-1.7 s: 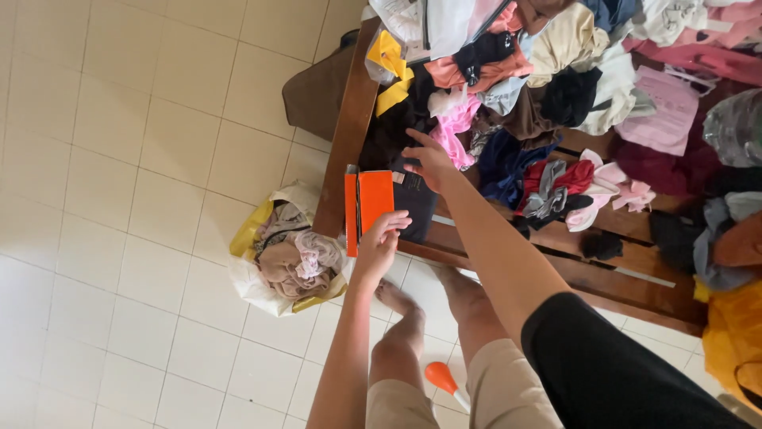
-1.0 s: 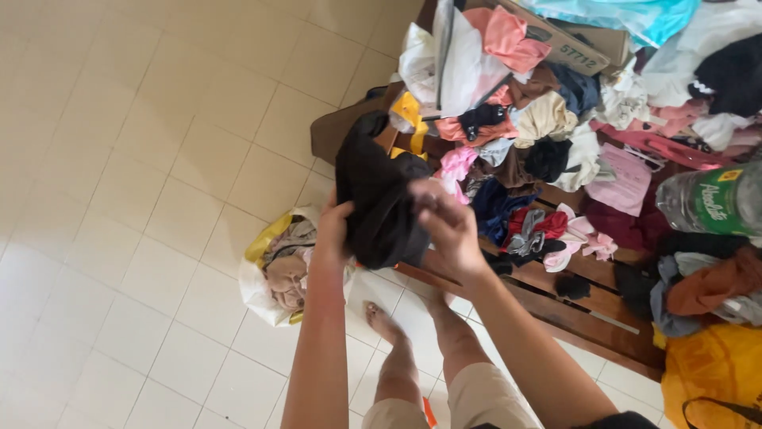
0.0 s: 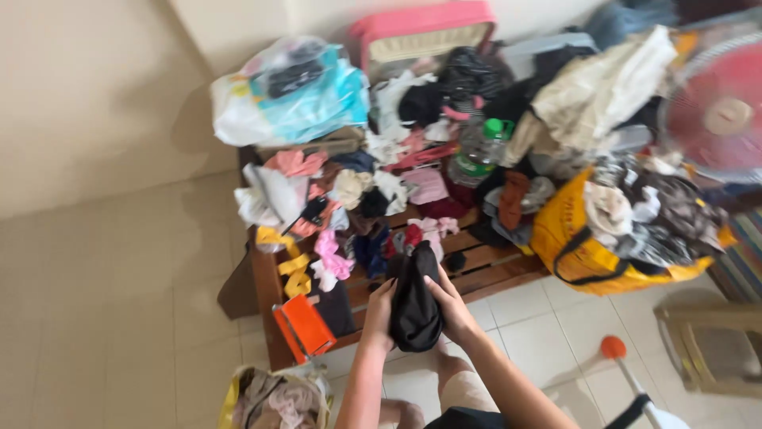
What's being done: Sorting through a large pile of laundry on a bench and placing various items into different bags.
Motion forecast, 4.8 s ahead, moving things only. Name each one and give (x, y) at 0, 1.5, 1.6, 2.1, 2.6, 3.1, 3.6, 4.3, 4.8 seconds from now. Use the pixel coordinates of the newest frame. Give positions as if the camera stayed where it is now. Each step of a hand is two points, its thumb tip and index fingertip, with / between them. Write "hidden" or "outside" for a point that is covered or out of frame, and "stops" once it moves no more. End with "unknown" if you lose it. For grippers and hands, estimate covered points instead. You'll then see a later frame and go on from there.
black garment: (417, 298) (603, 178) (606, 180) (622, 196) stops
salmon pink garment: (295, 163) (295, 163) (295, 163) (295, 163) (295, 163) (297, 165) (280, 155) (299, 207) (263, 237)
rust brown garment: (327, 167) (327, 167) (327, 167) (327, 167) (327, 167) (327, 167) (327, 167) (307, 184) (302, 206)
white printed plastic pouch: (270, 197) (270, 197) (270, 197) (270, 197) (270, 197) (270, 197) (266, 202) (287, 242) (287, 242)
left hand: (395, 280)/(408, 278) (573, 193)/(572, 186) (578, 191)/(582, 183) (538, 164)/(538, 157) (387, 192)/(388, 186) (300, 214)/(301, 205) (290, 201)/(278, 192) (290, 196)/(281, 193) (225, 202)/(229, 196)
right hand: (428, 279)/(427, 259) (601, 191)/(625, 177) (606, 188)/(632, 172) (651, 161)/(658, 161) (435, 168)/(434, 160) (308, 171)/(307, 162) (278, 171)/(268, 161) (323, 185)/(318, 168) (331, 209)/(322, 202)

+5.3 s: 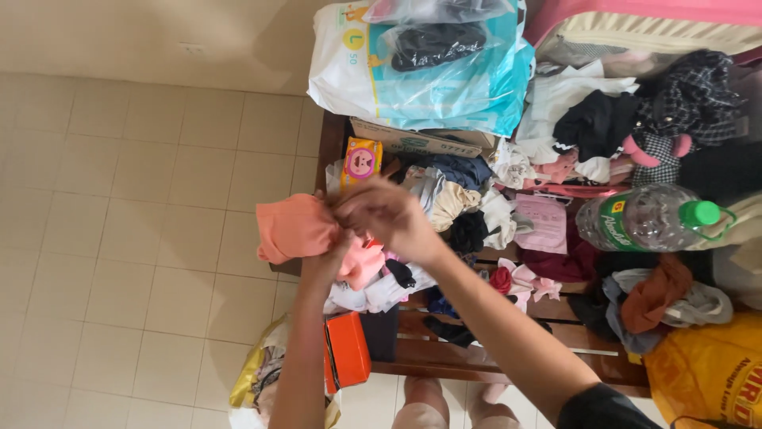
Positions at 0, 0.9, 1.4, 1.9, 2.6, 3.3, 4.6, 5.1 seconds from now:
salmon pink garment: (304, 229) (273, 215) (322, 191) (335, 96) hidden hidden outside outside
rust brown garment: (357, 205) (338, 222) (371, 245) (430, 197) (643, 301) outside outside outside
slate blue garment: (458, 172) (454, 164) (394, 140) (442, 41) (741, 207) outside outside hidden
left hand: (344, 237)/(338, 226) (305, 190)/(312, 184) (346, 187)/(354, 188) (397, 174)/(406, 152) (492, 233)/(489, 230) outside outside outside
right hand: (357, 217)/(345, 213) (462, 172)/(462, 173) (405, 208)/(384, 198) (441, 254)/(440, 216) outside outside outside outside

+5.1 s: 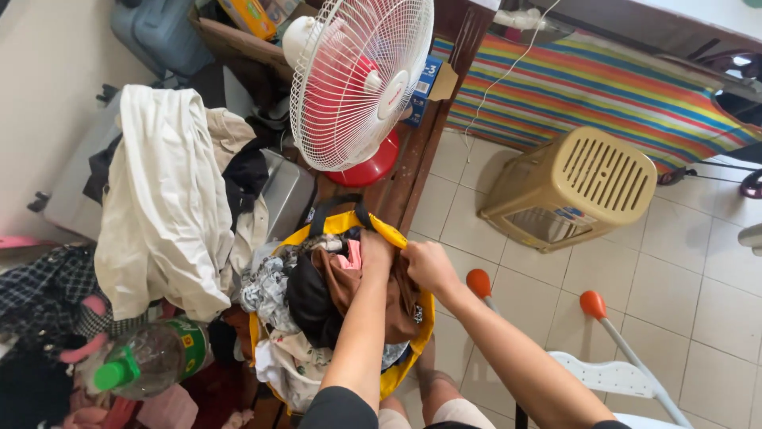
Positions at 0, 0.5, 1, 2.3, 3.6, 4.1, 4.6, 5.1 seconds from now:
rust brown garment: (393, 298) (382, 287) (379, 299) stops
left hand: (389, 239)/(385, 237) (336, 273)/(331, 254) outside outside outside outside outside outside
right hand: (408, 256)/(405, 256) (366, 320)/(358, 278) outside outside outside outside outside outside

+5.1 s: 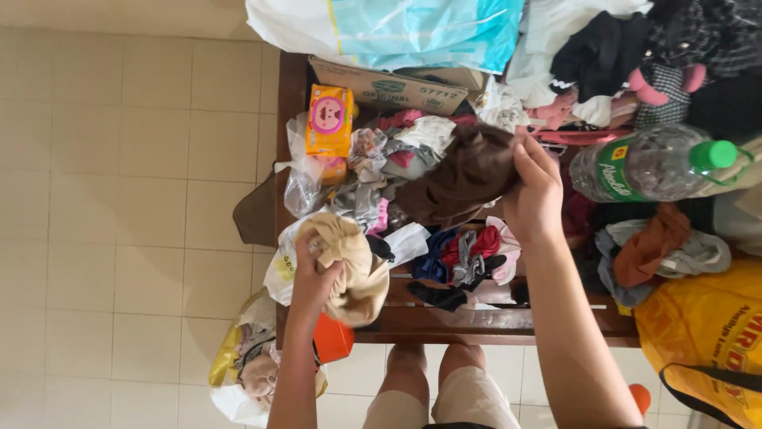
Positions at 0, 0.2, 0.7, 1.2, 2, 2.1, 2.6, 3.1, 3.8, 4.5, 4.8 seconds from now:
beige garment: (349, 268) (354, 213) (357, 284) (330, 270) (370, 278) (386, 280) (552, 368) outside outside outside outside
dark brown garment: (462, 176) (465, 153) (328, 238) (305, 229) (330, 234) (346, 211) (574, 185) outside hidden outside outside
pale grey-green garment: (405, 161) (405, 161) (405, 161) (408, 176) (733, 308) hidden outside outside hidden outside outside
left hand: (341, 263)/(322, 231) (374, 251)/(329, 196) (324, 252)/(317, 236) (294, 253)/(301, 238) (345, 262)/(327, 234) (364, 248)/(340, 214) (620, 282)/(600, 236) outside outside outside outside
right hand: (515, 149)/(505, 148) (434, 218)/(427, 180) (441, 190)/(432, 165) (431, 204)/(423, 186) (710, 189)/(711, 169) outside outside outside outside outside outside

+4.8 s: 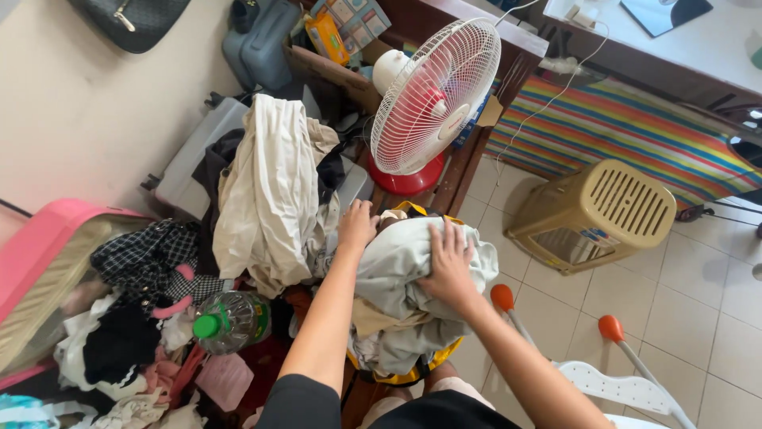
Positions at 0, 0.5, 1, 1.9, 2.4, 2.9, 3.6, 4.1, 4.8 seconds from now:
beige garment: (381, 317) (417, 289) stops
pale grey-green garment: (417, 274) (416, 264) (414, 249) (451, 230) stops
left hand: (377, 216)/(369, 207) (382, 212)/(382, 214) (370, 215)/(365, 212) (318, 396)/(303, 375) outside outside outside outside outside
right hand: (418, 287)/(416, 227) (412, 262)/(405, 224) (416, 229)/(423, 207) (370, 318)/(366, 307) outside outside outside outside outside

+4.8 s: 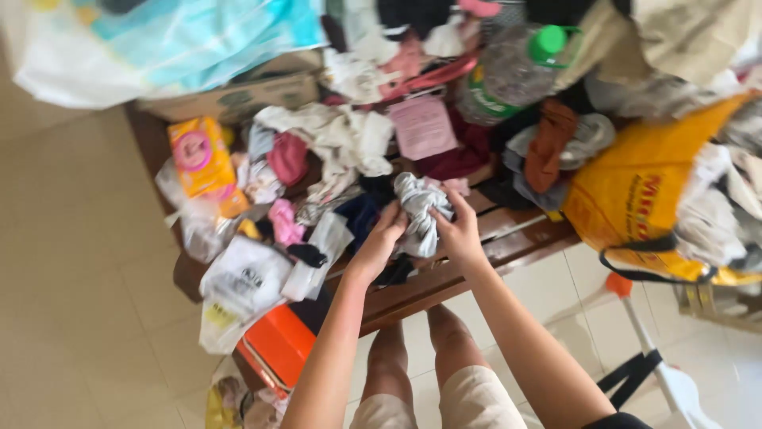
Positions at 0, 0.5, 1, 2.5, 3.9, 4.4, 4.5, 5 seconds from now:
small heather grey garment: (420, 212) (565, 80) stops
navy blue garment: (363, 217) (360, 224) (356, 231) (574, 115) stops
red garment: (392, 212) (392, 212) (392, 212) (392, 212) (565, 140) (583, 122) stops
small grey sock: (389, 237) (389, 237) hidden (396, 235) (419, 199) (400, 192) (384, 174) (384, 174)
pale pink cloth: (455, 187) (455, 187) (455, 187) (455, 187) (455, 187) (455, 187) (455, 187) (428, 183)
long black sock: (395, 272) (395, 272) (395, 272) (395, 272) (395, 272) (395, 272) (395, 272) (412, 210)
left hand: (405, 218)/(412, 197) (387, 193)/(393, 182) (300, 243)/(304, 231) (365, 208)/(371, 196) (437, 194)/(441, 187) (410, 196)/(410, 186) (387, 195)/(382, 187) (415, 217)/(412, 196)
right hand: (426, 211)/(429, 194) (538, 154)/(554, 143) (377, 246)/(367, 233) (416, 223)/(413, 207) (629, 125)/(633, 118) (487, 215)/(495, 192) (471, 223)/(480, 195) (445, 170)/(446, 166)

